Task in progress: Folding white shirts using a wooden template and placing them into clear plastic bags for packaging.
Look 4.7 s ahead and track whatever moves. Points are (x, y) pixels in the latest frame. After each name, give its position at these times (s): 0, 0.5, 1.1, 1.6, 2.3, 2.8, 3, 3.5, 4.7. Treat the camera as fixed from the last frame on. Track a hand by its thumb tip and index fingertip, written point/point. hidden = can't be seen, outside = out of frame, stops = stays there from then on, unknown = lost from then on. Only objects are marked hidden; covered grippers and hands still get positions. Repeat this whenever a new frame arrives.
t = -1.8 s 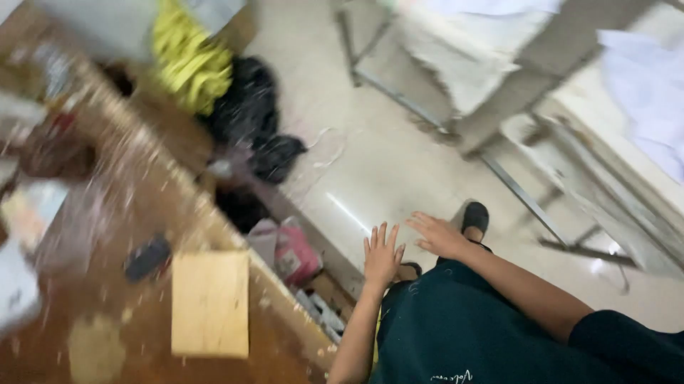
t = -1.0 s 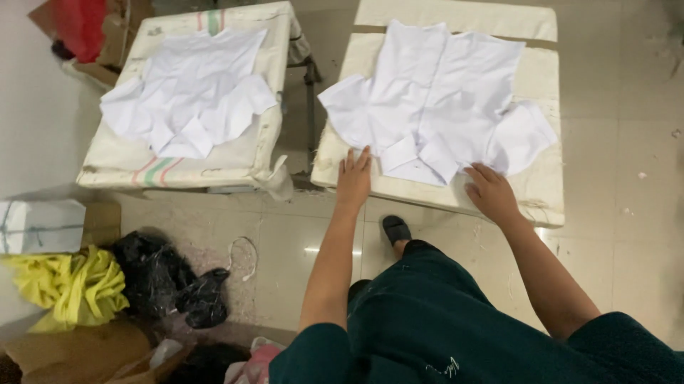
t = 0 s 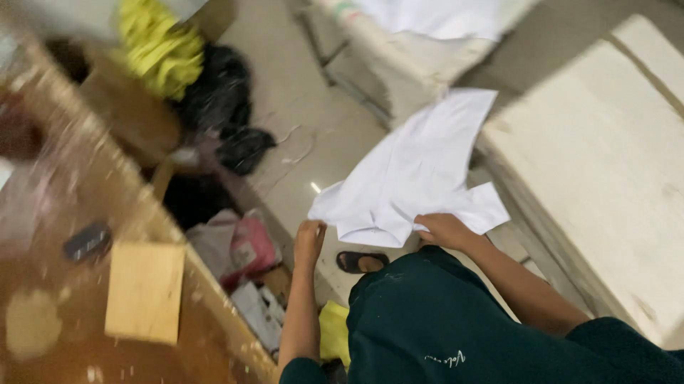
white short-sleeved collared shirt: (411, 176) (295, 271) (195, 202) (166, 361) (203, 368) (188, 371) (182, 369) stops
square wooden folding board: (144, 291) (144, 291) (144, 291) (144, 291) (144, 291) (144, 291) (144, 291) (146, 282) outside
left hand: (323, 228)/(324, 224) (234, 330)/(238, 328) (205, 295)/(210, 295) outside outside outside outside outside outside
right hand: (421, 234)/(416, 227) (308, 225)/(302, 222) (144, 180)/(129, 182) outside (163, 366)/(150, 354) (162, 352)/(154, 350) (154, 343)/(146, 344) (119, 307)/(100, 288) outside

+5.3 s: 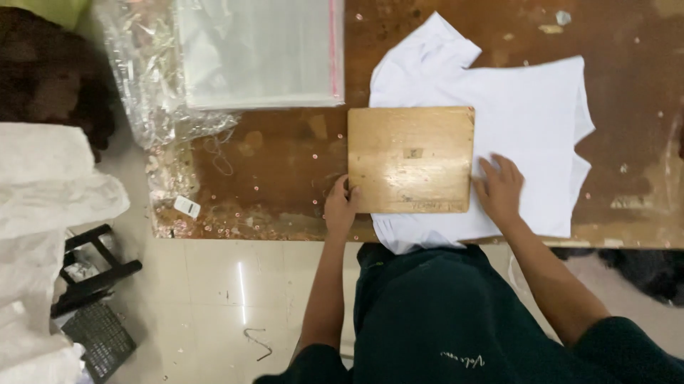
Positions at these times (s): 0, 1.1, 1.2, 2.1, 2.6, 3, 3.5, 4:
white short-sleeved collared shirt: (486, 144) (486, 144) (486, 144) (481, 154) (492, 165) (496, 142) (492, 135) (503, 124)
left hand: (357, 187)/(345, 176) (360, 196)/(344, 183) (383, 206)/(379, 194) (404, 269)/(383, 252) (423, 253)/(416, 243) (426, 194)/(420, 172) (433, 218)/(440, 196) (442, 209)/(444, 187)
right hand: (478, 180)/(481, 162) (514, 255)/(526, 236) (513, 260)/(526, 239) (559, 239)/(571, 238) (568, 229)/(569, 221) (572, 203)/(589, 194) (468, 218)/(472, 194) (554, 205)/(574, 186)

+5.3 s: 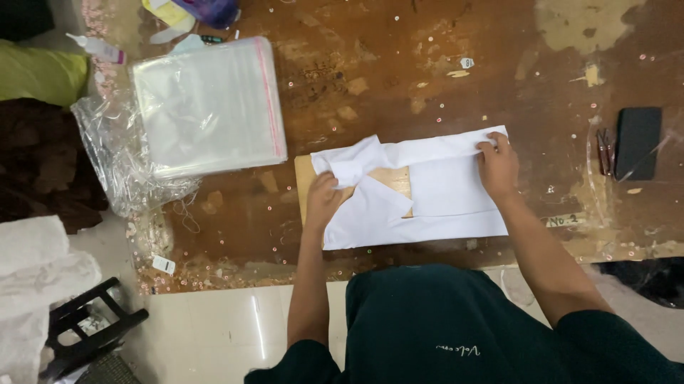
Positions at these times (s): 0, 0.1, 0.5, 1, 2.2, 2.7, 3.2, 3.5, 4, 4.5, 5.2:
white short-sleeved collared shirt: (411, 190) (412, 191) (416, 200) (409, 203) (423, 198) (423, 198) (423, 198) (423, 198) (412, 188) (359, 204) (353, 200)
square wooden folding board: (355, 190) (355, 190) (355, 190) (355, 190) (355, 190) (355, 190) (355, 190) (355, 190) (355, 190) (355, 190) (329, 192)
left hand: (344, 188)/(342, 183) (347, 196)/(344, 193) (347, 195)/(335, 189) (345, 204)/(341, 194) (393, 189)/(383, 169) (463, 231)/(463, 212) (492, 241)/(479, 216) (474, 247)/(456, 226) (496, 229)/(501, 213) (349, 251)/(353, 238) (317, 240)/(311, 245)
right hand: (483, 154)/(482, 149) (485, 156)/(482, 151) (454, 172)/(454, 159) (379, 192)/(384, 168) (473, 167)/(486, 143) (512, 163)/(518, 140) (504, 174)/(510, 143) (507, 162)/(515, 137) (494, 131)/(497, 128) (327, 154)/(325, 162) (347, 159)/(351, 149)

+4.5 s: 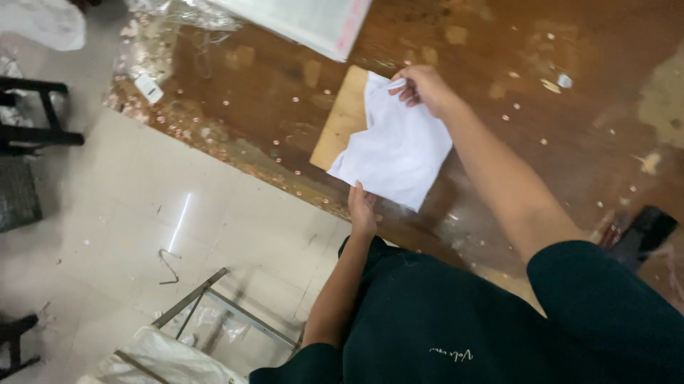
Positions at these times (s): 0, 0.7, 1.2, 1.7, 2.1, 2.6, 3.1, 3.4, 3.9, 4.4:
white short-sleeved collared shirt: (395, 144) (391, 137) (436, 149) (434, 150) (437, 147) (447, 140) (447, 140) (447, 140) (450, 180) (434, 185)
square wooden folding board: (369, 133) (366, 118) (437, 158) (433, 158) (440, 157) (454, 148) (456, 187) (485, 271) (551, 177) (549, 128)
left hand: (357, 183)/(363, 175) (334, 153)/(322, 156) (382, 209)/(389, 203) (397, 190)/(386, 182) (401, 182)/(389, 176) (401, 155)/(397, 137) (459, 123)/(464, 101) (464, 124)/(472, 104) (447, 177)/(454, 156) (412, 216)/(384, 201)
right hand: (402, 74)/(394, 81) (408, 96)/(415, 90) (502, 149)/(497, 142) (486, 165)/(491, 165) (491, 164)/(499, 158) (492, 214)/(485, 215) (452, 225)/(445, 232) (508, 322)/(501, 320) (555, 233)/(552, 230) (466, 192)/(482, 187)

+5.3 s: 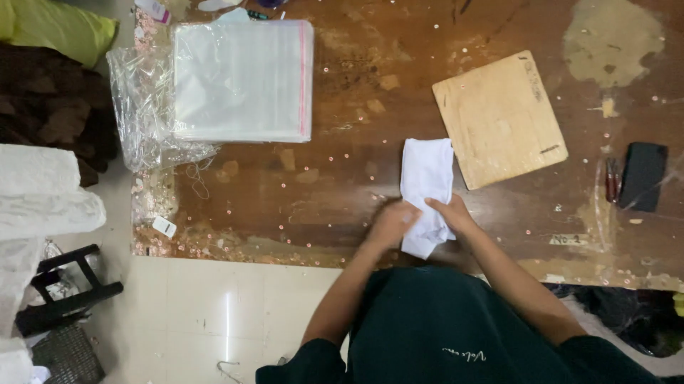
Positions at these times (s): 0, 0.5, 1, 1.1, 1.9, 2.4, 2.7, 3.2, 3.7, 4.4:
white short-sleeved collared shirt: (426, 195) (420, 182) (425, 188) (436, 193) (514, 225) (484, 240) (441, 238) (418, 193) (412, 189) (415, 177)
clear plastic packaging bag: hidden (240, 74) (328, 109) (343, 148) (370, 186) (374, 183) (389, 182) (409, 177) (424, 198) (417, 184)
left hand: (419, 215)/(419, 210) (291, 119)/(283, 118) (334, 168)/(333, 172) (361, 202)/(357, 207) (430, 227)/(424, 206) (429, 218)/(432, 201) (415, 205)/(434, 203) (487, 266)/(498, 253) (473, 274)/(474, 241) (424, 198)/(399, 182)
right hand: (419, 200)/(427, 197) (413, 181)/(428, 183) (425, 193)/(430, 197) (436, 198)/(442, 205) (503, 243)/(513, 243) (488, 262)/(493, 253) (464, 263)/(459, 252) (444, 224)/(445, 219) (424, 220)/(435, 188) (445, 213)/(455, 197)

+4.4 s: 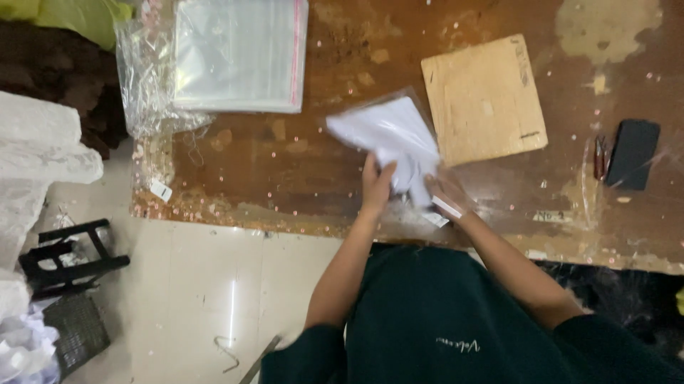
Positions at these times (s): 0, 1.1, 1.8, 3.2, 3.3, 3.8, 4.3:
white short-sleeved collared shirt: (393, 142) (398, 141) (397, 139) (395, 137) (389, 116) (398, 139) (396, 142)
clear plastic packaging bag: (395, 149) (402, 146) (400, 144) (396, 141) (389, 119) (399, 141) (396, 144)
left hand: (398, 159)/(378, 146) (396, 228)/(391, 218) (363, 206)/(368, 209) (357, 215)/(363, 207) (355, 198)/(358, 192) (358, 203)/(354, 203) (356, 191)/(353, 191)
right hand: (423, 179)/(436, 167) (402, 232)/(398, 229) (507, 271)/(503, 263) (466, 186)/(462, 183) (457, 172)/(458, 172) (466, 182)/(471, 186) (460, 171)/(462, 174)

